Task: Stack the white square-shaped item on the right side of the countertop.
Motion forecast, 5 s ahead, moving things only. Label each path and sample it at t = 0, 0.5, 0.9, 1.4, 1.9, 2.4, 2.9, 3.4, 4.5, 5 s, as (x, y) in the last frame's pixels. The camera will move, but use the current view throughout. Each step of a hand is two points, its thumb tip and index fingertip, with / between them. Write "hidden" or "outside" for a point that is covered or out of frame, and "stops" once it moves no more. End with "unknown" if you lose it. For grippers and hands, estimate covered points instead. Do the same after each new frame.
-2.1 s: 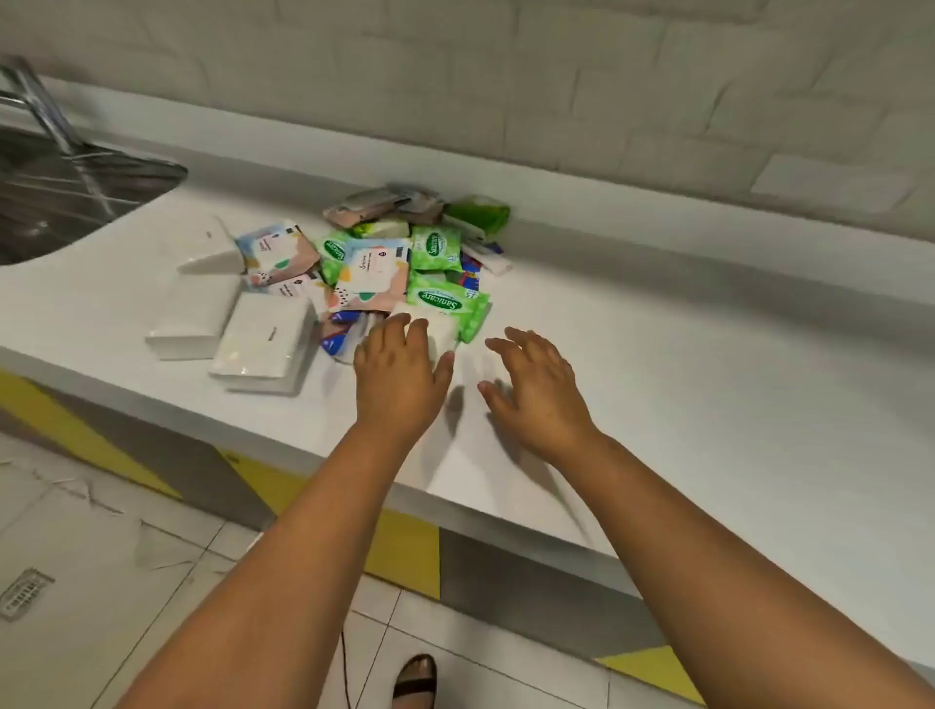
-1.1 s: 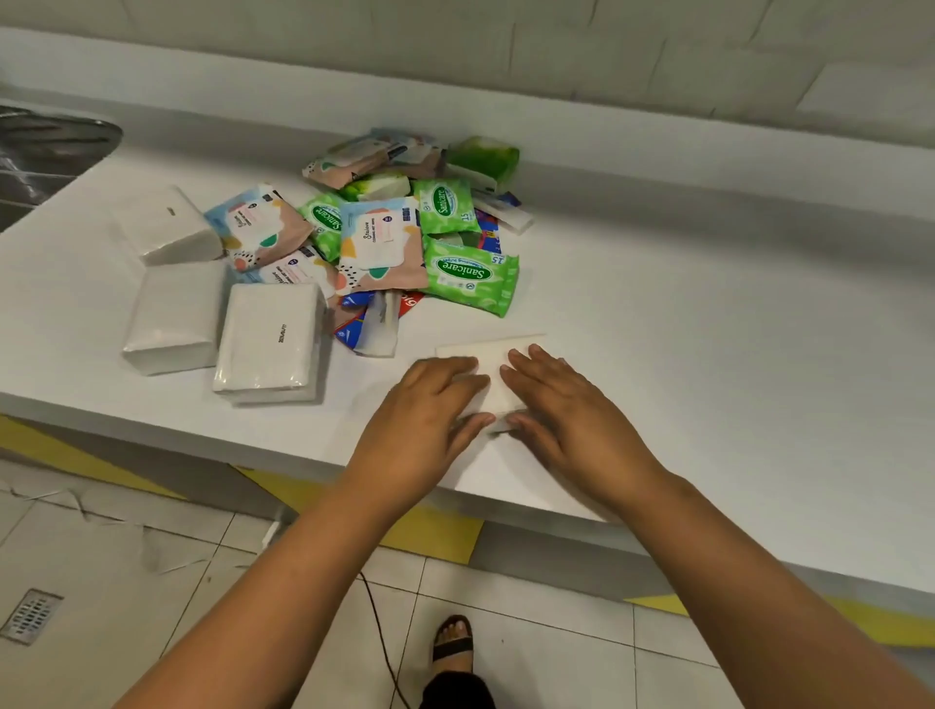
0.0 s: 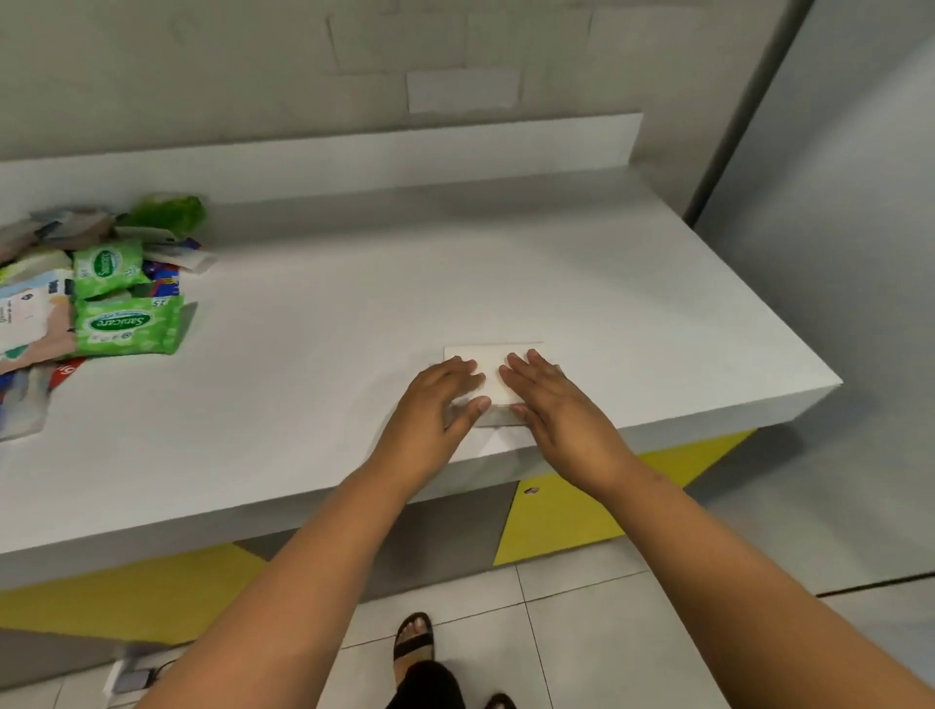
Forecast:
white tissue pack: (494, 382) (577, 349) (608, 319) (619, 277) (609, 238) (586, 207) (572, 197) (574, 193) (587, 174) (587, 174)
left hand: (486, 399)/(483, 373) (575, 339)/(551, 298) (601, 281)/(580, 257) (625, 237)/(600, 223) (625, 199)/(600, 191) (601, 169)/(578, 164) (586, 161)/(564, 154) (588, 148)/(561, 147) (312, 272)/(284, 261) (105, 364)/(76, 353)
right hand: (518, 404)/(505, 366) (614, 341)/(637, 304) (651, 289)/(665, 279) (665, 242)/(678, 234) (655, 201)/(662, 192) (632, 165)/(637, 161) (616, 159)/(621, 153) (617, 149)/(617, 156) (350, 265)/(340, 243) (159, 356)/(149, 327)

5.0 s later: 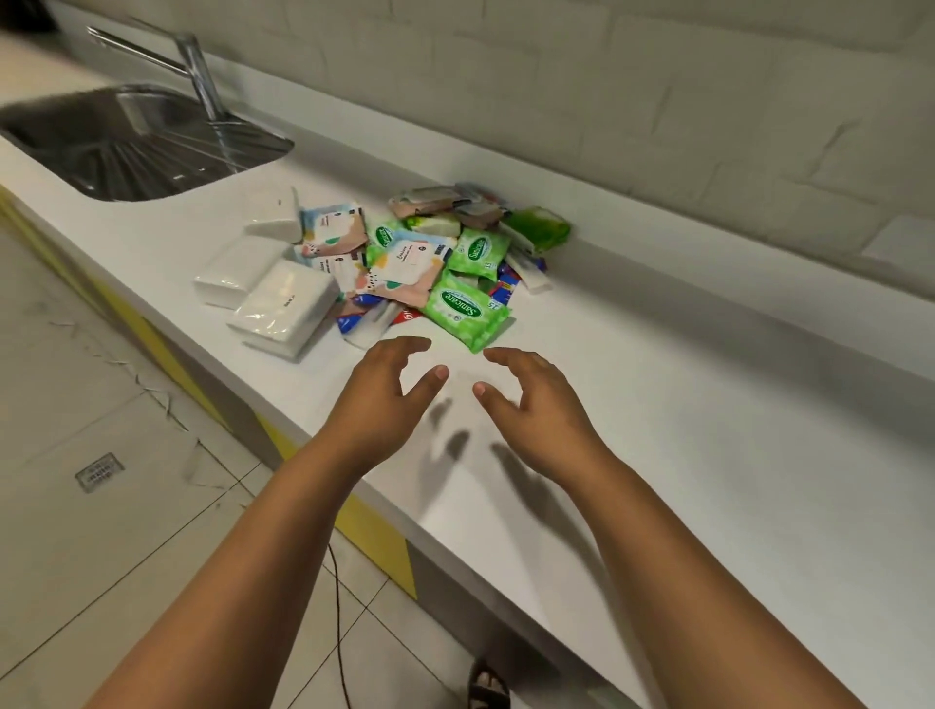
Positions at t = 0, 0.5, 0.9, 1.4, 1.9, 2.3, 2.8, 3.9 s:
white tissue pack: (283, 307) (283, 307) (295, 300) (299, 333) (322, 359) (379, 399) (539, 473) outside
left hand: (443, 363)/(431, 336) (369, 303)/(356, 289) (296, 306)/(246, 293) (290, 347)/(260, 303) (289, 343)/(272, 318) (345, 391)/(331, 357) (511, 452)/(495, 409) (907, 593)/(889, 538)
right hand: (478, 381)/(486, 347) (418, 316)/(419, 290) (363, 309)/(364, 288) (311, 311)/(324, 298) (341, 347)/(368, 322) (404, 393)/(418, 380) (575, 472)/(593, 467) outside

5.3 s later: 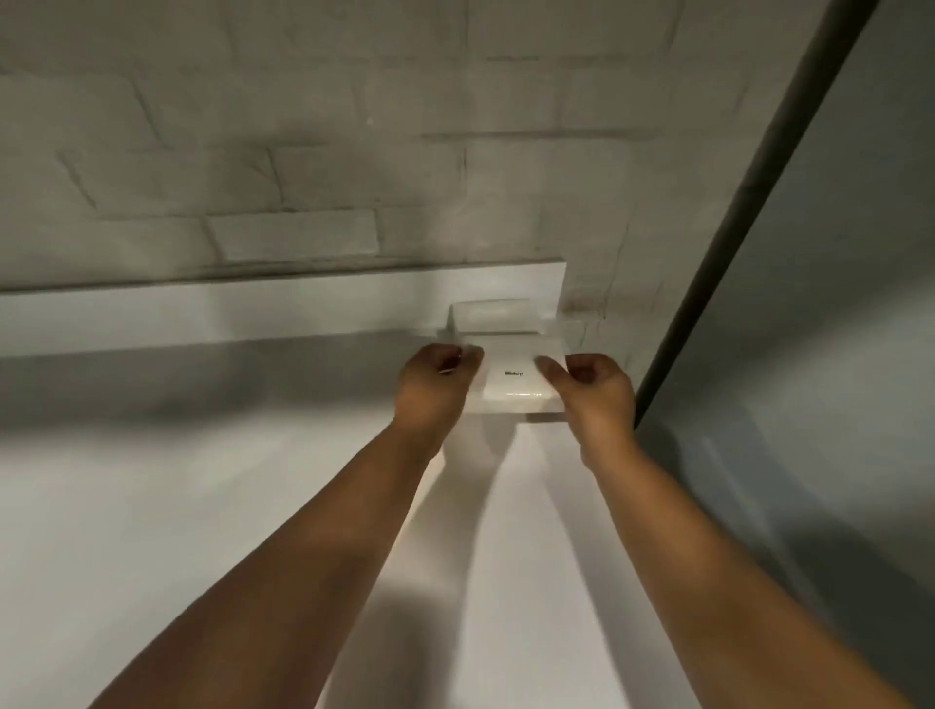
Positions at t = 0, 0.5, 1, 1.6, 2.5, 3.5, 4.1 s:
white tissue pack: (513, 373) (499, 308) stops
left hand: (477, 350)/(471, 366) (463, 298)/(464, 297) (462, 291)/(464, 302) (325, 321)/(318, 311) outside outside outside
right hand: (540, 359)/(559, 366) (521, 288)/(538, 304) (528, 278)/(536, 304) (387, 332)/(409, 320) outside outside outside

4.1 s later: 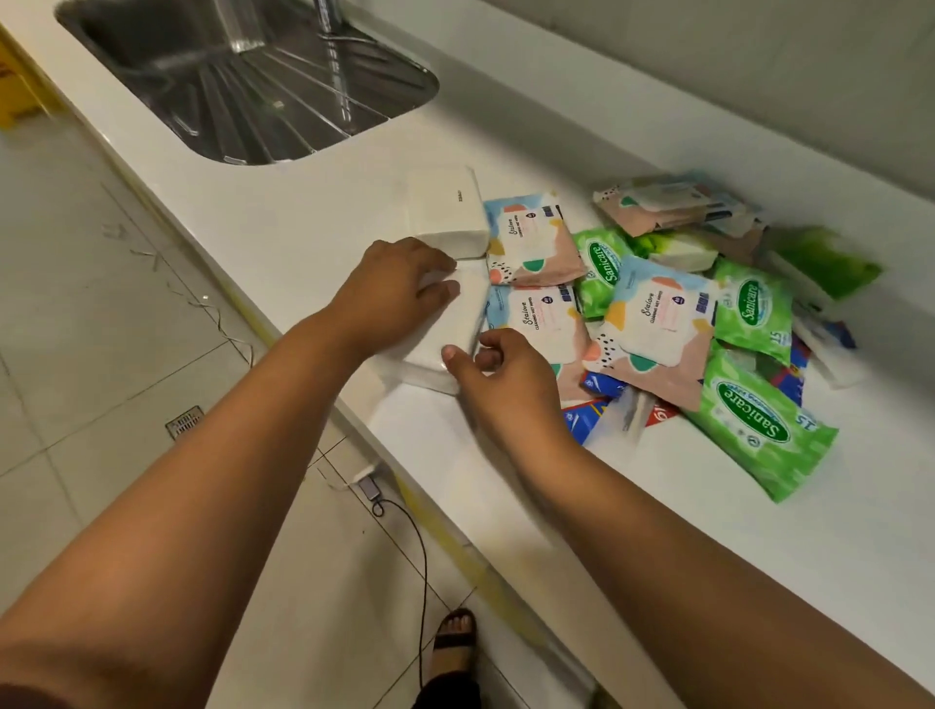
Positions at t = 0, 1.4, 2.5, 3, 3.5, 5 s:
white tissue pack: (438, 329) (722, 670) outside outside outside outside
left hand: (452, 283)/(449, 266) (693, 608)/(660, 557) outside outside outside outside
right hand: (450, 344)/(473, 343) (792, 688)/(839, 638) outside outside outside outside

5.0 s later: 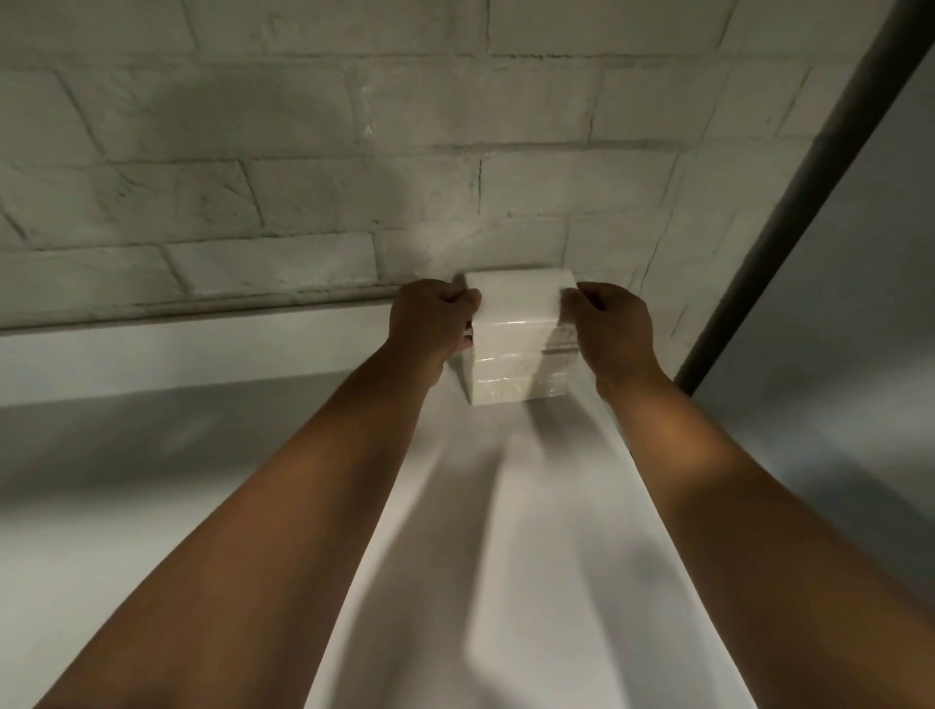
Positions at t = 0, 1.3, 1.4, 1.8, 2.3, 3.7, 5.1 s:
left hand: (479, 293)/(477, 301) (97, 656)/(125, 566) outside/(21, 616) outside outside outside unknown
right hand: (568, 293)/(572, 322) (182, 648)/(209, 561) outside/(115, 605) outside outside outside unknown

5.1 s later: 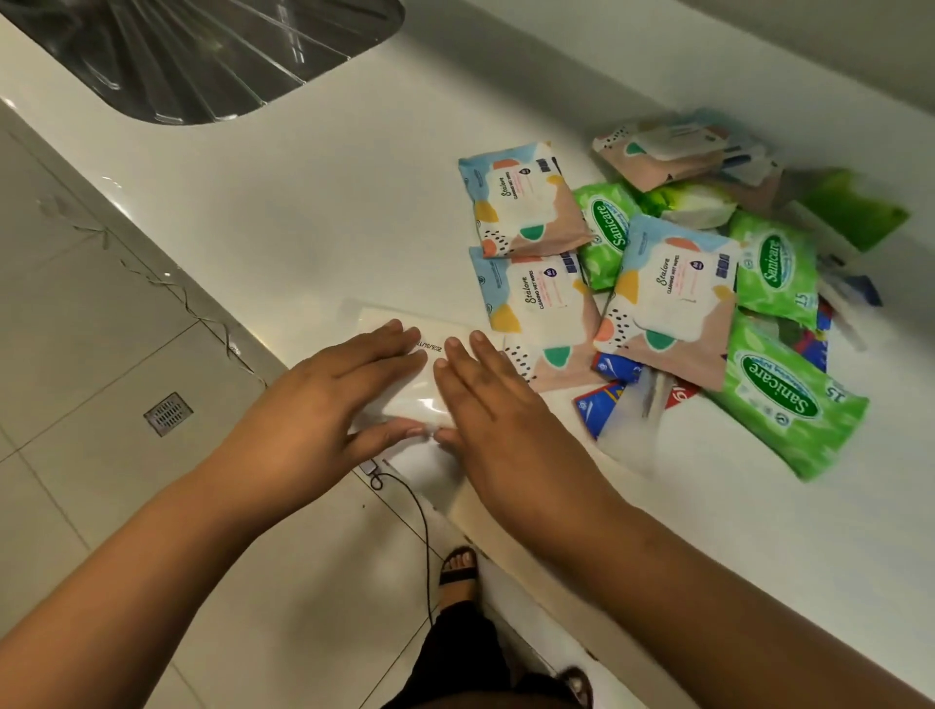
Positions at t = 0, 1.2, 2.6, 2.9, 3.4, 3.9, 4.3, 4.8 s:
white tissue pack: (416, 365) hidden outside outside outside hidden hidden hidden
left hand: (423, 425)/(419, 354) outside outside outside outside outside outside outside
right hand: (447, 433)/(439, 360) outside outside outside outside outside unknown

